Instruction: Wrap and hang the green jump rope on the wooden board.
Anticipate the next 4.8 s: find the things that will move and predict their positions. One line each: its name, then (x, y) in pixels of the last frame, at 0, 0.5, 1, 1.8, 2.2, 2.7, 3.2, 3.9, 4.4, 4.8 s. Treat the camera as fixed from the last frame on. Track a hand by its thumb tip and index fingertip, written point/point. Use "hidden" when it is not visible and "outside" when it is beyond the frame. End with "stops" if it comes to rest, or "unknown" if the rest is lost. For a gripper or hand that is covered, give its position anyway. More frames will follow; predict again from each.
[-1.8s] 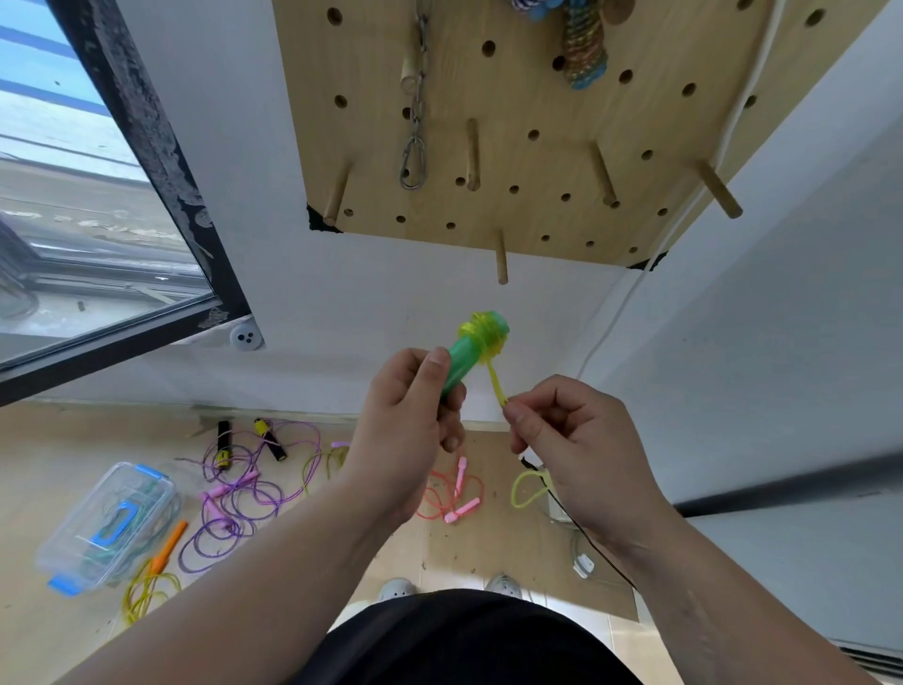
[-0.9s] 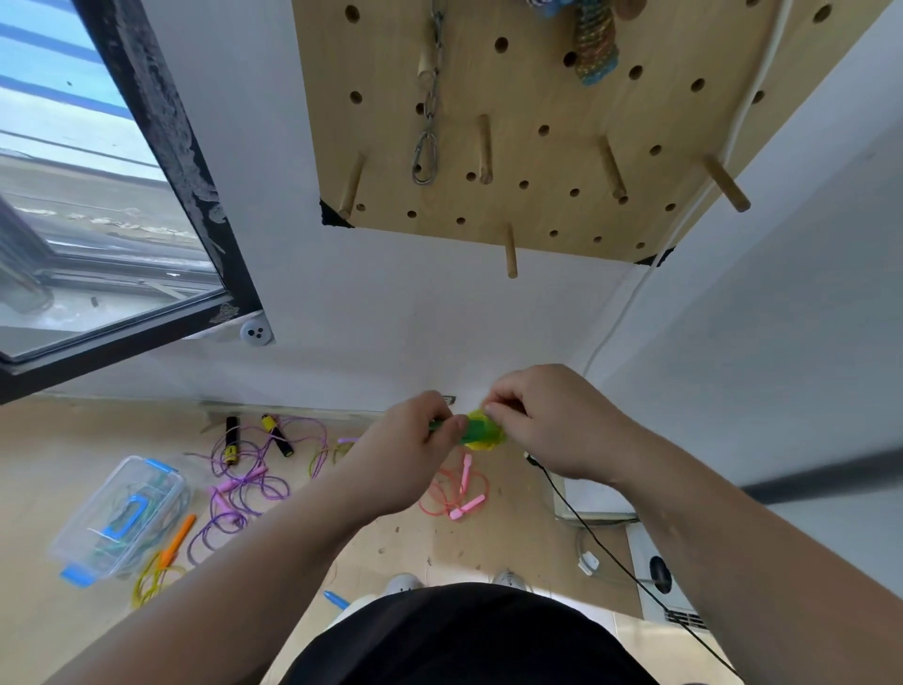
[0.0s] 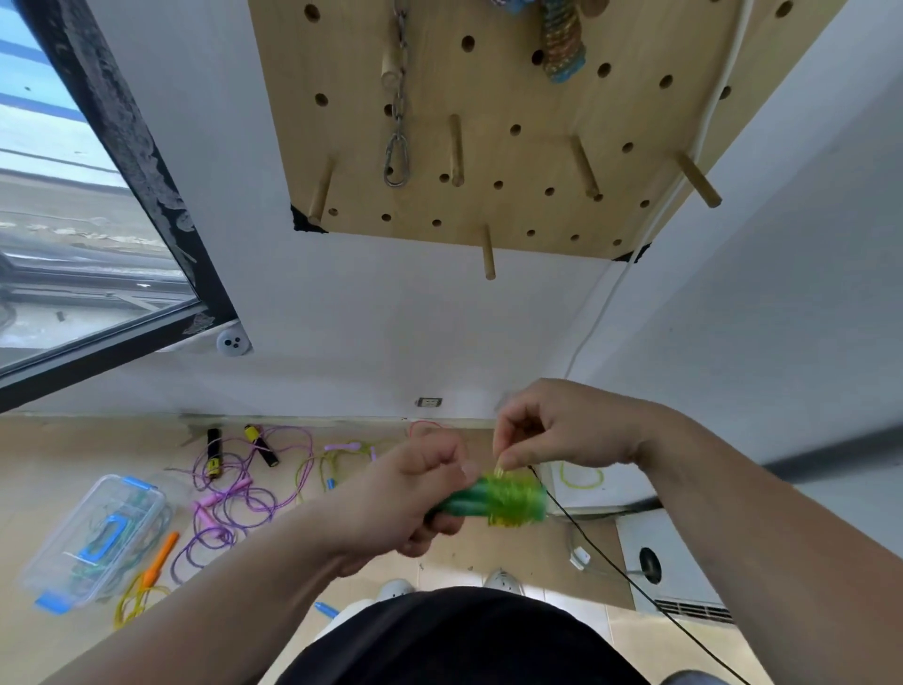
green jump rope: (497, 499) (433, 408) (476, 369) (470, 411) (490, 380) (501, 337) (494, 317) (506, 384) (502, 372) (477, 424)
left hand: (474, 463)/(453, 483) (411, 388)/(407, 417) (446, 365)/(453, 385) (445, 388)/(442, 412) (466, 381)/(478, 394) (462, 333)/(468, 359) (459, 318)/(491, 333) (450, 399)/(527, 337) (514, 396)/(504, 400) (482, 389)/(489, 430)
right hand: (494, 457)/(498, 460) (453, 387)/(441, 400) (502, 410)/(501, 418) (466, 378)/(469, 394) (504, 393)/(489, 376) (515, 368)/(505, 349) (491, 351)/(515, 358) (519, 400)/(511, 406) (517, 353)/(493, 441) (498, 399)/(527, 434)

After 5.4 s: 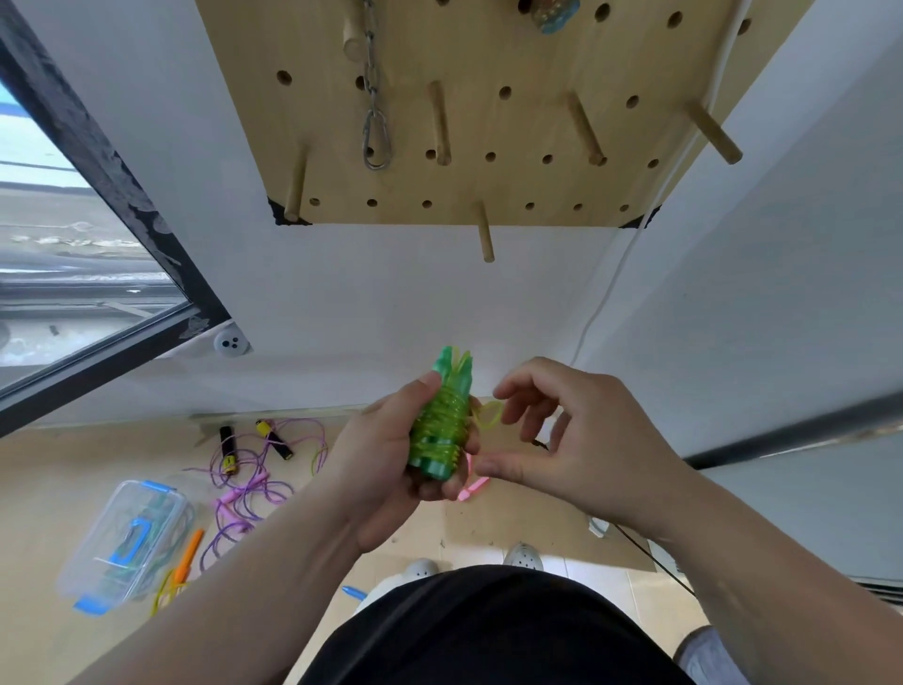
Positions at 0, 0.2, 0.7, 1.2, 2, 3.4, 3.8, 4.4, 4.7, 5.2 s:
green jump rope: (442, 421) (448, 433) (481, 437) (472, 439) (441, 468) (453, 445) (457, 451) (474, 454) (478, 454) (484, 402)
left hand: (444, 379)/(475, 413) (447, 389)/(476, 431) (486, 406)/(507, 412) (522, 436)/(488, 438) (491, 464)/(483, 473) (478, 411)/(497, 423) (490, 424)/(490, 431) (490, 402)/(489, 426) (503, 401)/(477, 420) (496, 351)/(523, 329)
right hand: (477, 468)/(495, 407) (485, 431)/(490, 439) (511, 390)/(514, 415) (517, 393)/(526, 408) (508, 413)/(525, 425) (503, 393)/(494, 375) (491, 405)/(495, 392) (493, 414)/(495, 411) (484, 442)/(486, 425) (508, 370)/(517, 353)

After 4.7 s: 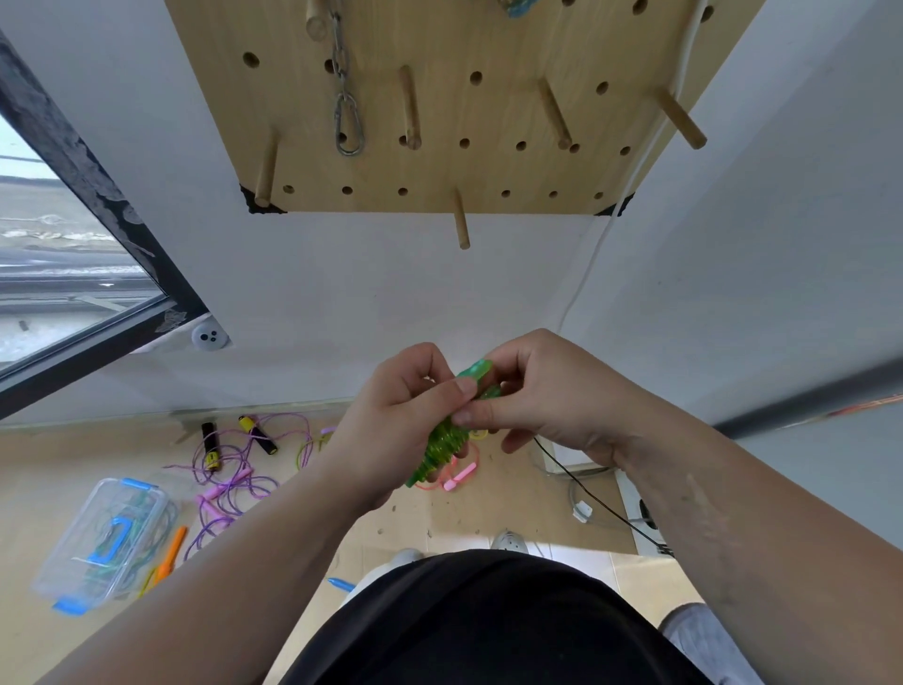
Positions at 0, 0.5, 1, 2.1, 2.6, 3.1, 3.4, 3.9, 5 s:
green jump rope: (447, 431) (453, 380) (466, 375) (526, 315) (655, 154) outside outside outside outside
left hand: (471, 379)/(446, 399) (465, 330)/(490, 309) (472, 332)/(482, 345) (525, 275)/(530, 289) (630, 131)/(621, 83) outside outside outside outside
right hand: (452, 419)/(455, 403) (475, 348)/(485, 332) (490, 336)/(490, 342) (543, 294)/(539, 296) (644, 124)/(650, 132) outside outside outside outside

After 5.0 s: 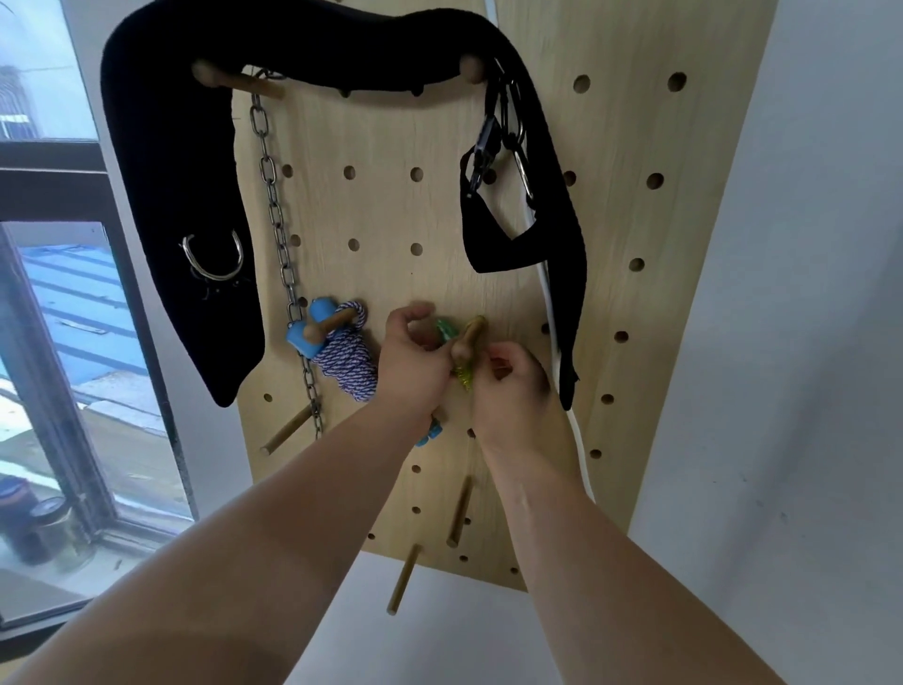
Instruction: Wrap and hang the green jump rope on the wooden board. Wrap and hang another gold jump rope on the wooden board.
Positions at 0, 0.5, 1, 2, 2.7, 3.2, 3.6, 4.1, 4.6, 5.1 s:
green jump rope: (459, 356) (445, 373) hidden hidden hidden hidden hidden hidden hidden hidden
left hand: (459, 344)/(431, 308) (326, 474)/(298, 423) outside outside outside outside outside outside outside outside
right hand: (482, 350)/(477, 350) (393, 473)/(402, 468) outside outside outside outside outside outside outside outside

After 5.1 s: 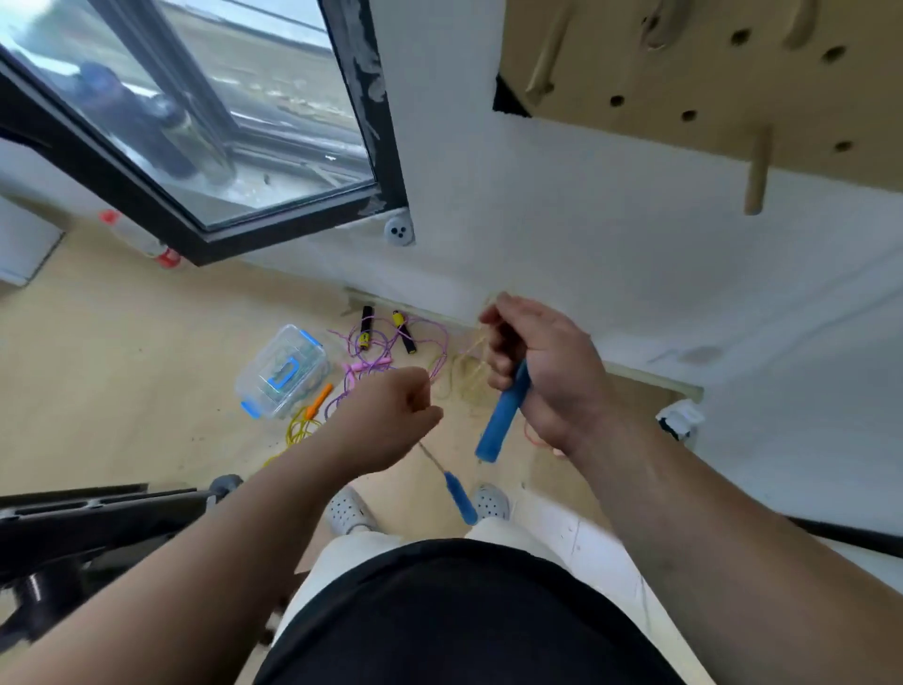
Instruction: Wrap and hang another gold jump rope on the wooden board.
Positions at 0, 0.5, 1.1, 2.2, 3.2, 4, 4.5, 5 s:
gold jump rope with blue handles: (480, 410) (588, 356) (498, 441) (329, 286) (360, 348) (363, 323) (411, 349) (413, 351)
left hand: (433, 412)/(414, 416) (442, 378)/(434, 404) (547, 462)/(523, 396) (317, 266)/(307, 238) (398, 356)/(407, 327) (354, 218)/(383, 268) (405, 306)/(421, 300) (447, 389)/(412, 344)
right hand: (494, 297)/(482, 322) (778, 283)/(754, 297) (584, 357)/(519, 353) (623, 473)/(614, 485) (451, 351)/(423, 399) (404, 348)/(412, 322) (476, 337)/(459, 334) (476, 334)/(473, 308)

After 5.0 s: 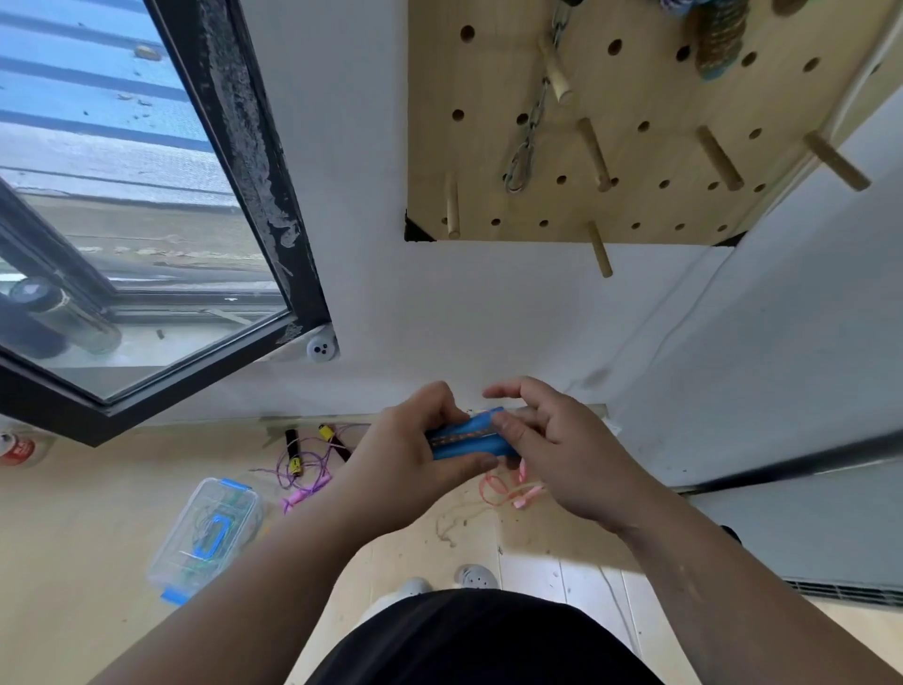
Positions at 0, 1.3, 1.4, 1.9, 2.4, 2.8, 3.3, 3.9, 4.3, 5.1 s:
gold jump rope with blue handles: (468, 436) (512, 502) (521, 482) (677, 441) (851, 576) (835, 551) (862, 483) (851, 574) (827, 509) outside
left hand: (494, 458)/(452, 434) (522, 525)/(493, 492) (536, 505)/(503, 479) (680, 445)/(660, 457) outside/(860, 576) (847, 574)/(837, 554) (851, 485)/(827, 497) (883, 607)/(845, 570) (819, 523)/(797, 516) outside
right hand: (497, 410)/(484, 393) (536, 473)/(537, 483) (550, 462)/(537, 477) (743, 482)/(746, 496) (827, 534)/(830, 541) (836, 515)/(827, 526) (901, 532)/outside (838, 516)/(852, 528) (869, 517)/(867, 523) (891, 536)/(890, 548)

